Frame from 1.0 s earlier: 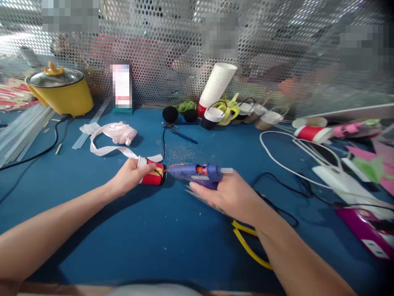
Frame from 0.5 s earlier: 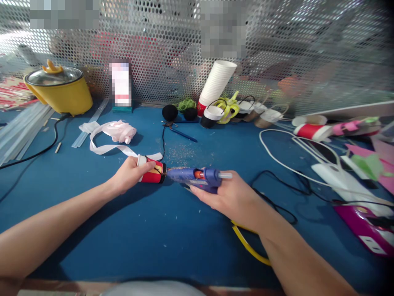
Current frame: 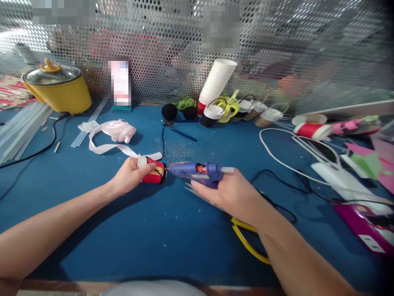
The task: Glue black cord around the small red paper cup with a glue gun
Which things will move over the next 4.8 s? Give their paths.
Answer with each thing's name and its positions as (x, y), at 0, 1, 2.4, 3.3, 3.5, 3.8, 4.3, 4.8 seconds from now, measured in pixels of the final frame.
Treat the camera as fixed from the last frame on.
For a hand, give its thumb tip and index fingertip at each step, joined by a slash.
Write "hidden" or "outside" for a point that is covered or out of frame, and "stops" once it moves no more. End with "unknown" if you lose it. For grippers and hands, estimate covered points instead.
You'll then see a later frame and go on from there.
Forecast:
left hand: (158, 164)/(151, 174) (159, 167)/(151, 178) (158, 167)/(151, 178) (157, 169)/(151, 180) stops
right hand: (194, 180)/(196, 188) (192, 176)/(193, 180) (198, 180)/(195, 187) (196, 180)/(196, 186) (194, 178)/(195, 183) (194, 178)/(199, 185) (192, 177)/(197, 184) (193, 178)/(193, 182)

